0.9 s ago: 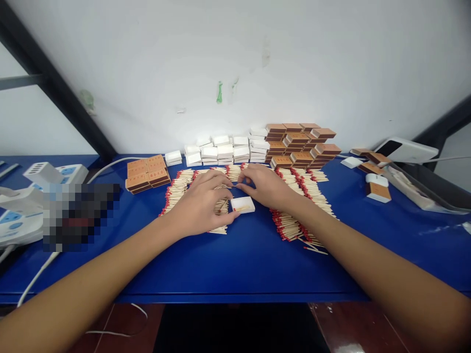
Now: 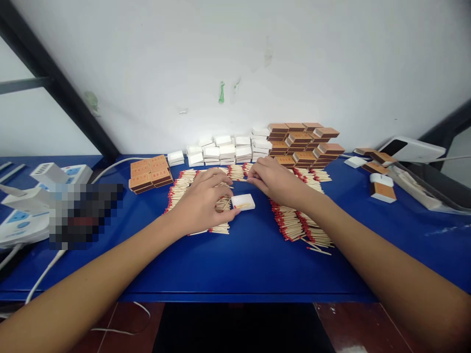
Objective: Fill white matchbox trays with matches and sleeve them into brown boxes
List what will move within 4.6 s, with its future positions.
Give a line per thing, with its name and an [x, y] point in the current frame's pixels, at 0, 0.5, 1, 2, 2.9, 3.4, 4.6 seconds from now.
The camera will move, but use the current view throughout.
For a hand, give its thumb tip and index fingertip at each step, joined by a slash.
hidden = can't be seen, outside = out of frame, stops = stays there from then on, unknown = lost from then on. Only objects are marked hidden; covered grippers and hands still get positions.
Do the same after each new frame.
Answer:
red-tipped match: hidden hidden hidden [240, 183] [243, 186] [240, 204] hidden
right hand: [249, 178]/[252, 183] [246, 186]/[246, 191] [242, 182]/[242, 185] [247, 180]/[249, 185] [248, 184]/[255, 190] [245, 200]/[250, 205] [244, 182]/[245, 187]

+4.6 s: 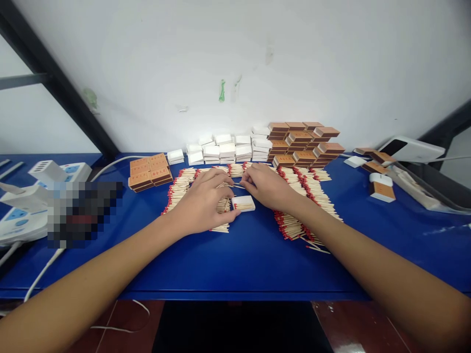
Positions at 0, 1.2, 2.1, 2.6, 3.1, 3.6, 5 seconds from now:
right hand: [243, 181]/[245, 186] [247, 180]/[251, 186] [245, 183]/[251, 189] [248, 188]/[253, 192] [253, 175]/[254, 179] [253, 174]/[252, 178] [247, 175]/[244, 177]

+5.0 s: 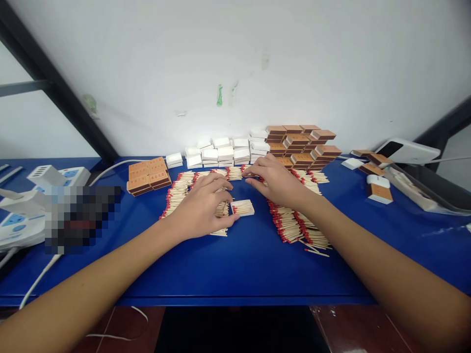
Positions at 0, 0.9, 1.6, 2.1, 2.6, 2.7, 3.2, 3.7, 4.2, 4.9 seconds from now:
red-tipped match: hidden [246, 185] [247, 198] hidden hidden hidden hidden hidden hidden hidden
right hand: [247, 178]/[244, 180] [250, 186]/[255, 189] [252, 195]/[258, 200] [244, 205]/[249, 213] [247, 205]/[252, 212] [248, 197]/[250, 203] [244, 202]/[248, 204] [253, 176]/[254, 179] [254, 174]/[256, 179] [245, 206]/[248, 208]

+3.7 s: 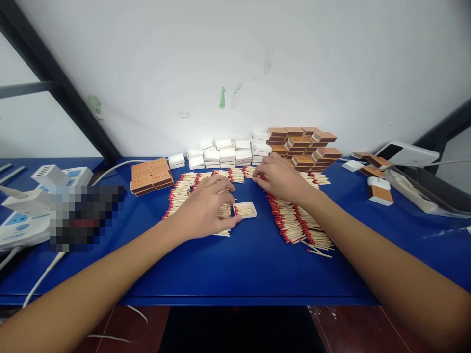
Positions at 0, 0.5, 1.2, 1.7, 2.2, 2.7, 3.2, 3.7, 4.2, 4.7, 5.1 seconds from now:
red-tipped match: hidden hidden hidden hidden hidden hidden [241, 190] [244, 191] [242, 191] [244, 192] [242, 204]
right hand: [255, 177]/[255, 181] [256, 176]/[258, 181] [247, 207]/[251, 209] [243, 209]/[245, 212] [242, 184]/[242, 186] [246, 183]/[247, 189] [246, 188]/[247, 191] [249, 192]/[254, 195] [244, 191]/[248, 194] [246, 188]/[251, 193] [241, 203]/[247, 207]

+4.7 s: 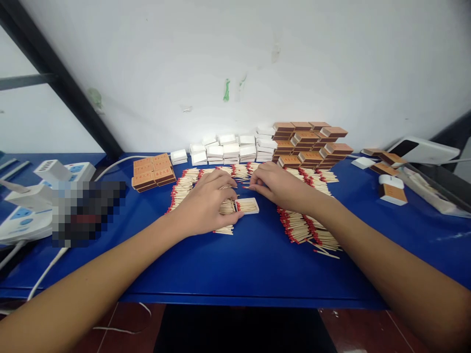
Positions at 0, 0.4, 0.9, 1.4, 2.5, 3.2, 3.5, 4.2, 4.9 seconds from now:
red-tipped match: [247, 188] [245, 202] hidden hidden hidden hidden hidden hidden hidden
right hand: [249, 185]/[255, 190] [244, 200]/[250, 204] [247, 184]/[245, 185] [248, 183]/[249, 187] [252, 200]/[254, 203] [248, 178]/[245, 179] [246, 179]/[248, 184] [259, 185]/[264, 190] [256, 187]/[261, 192]

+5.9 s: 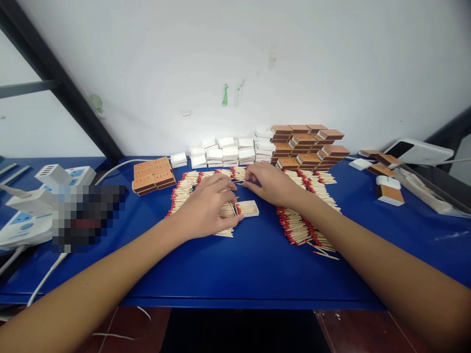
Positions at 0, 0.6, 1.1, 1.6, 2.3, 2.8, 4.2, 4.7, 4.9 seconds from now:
red-tipped match: hidden hidden hidden [246, 183] [246, 183] [248, 183] [246, 203] hidden hidden
right hand: [245, 182]/[248, 184] [252, 180]/[257, 185] [246, 185]/[250, 188] [253, 191]/[261, 196] [249, 202]/[256, 208] [252, 184]/[247, 185] [245, 199]/[249, 205] [247, 204]/[249, 208] [247, 189]/[246, 193]

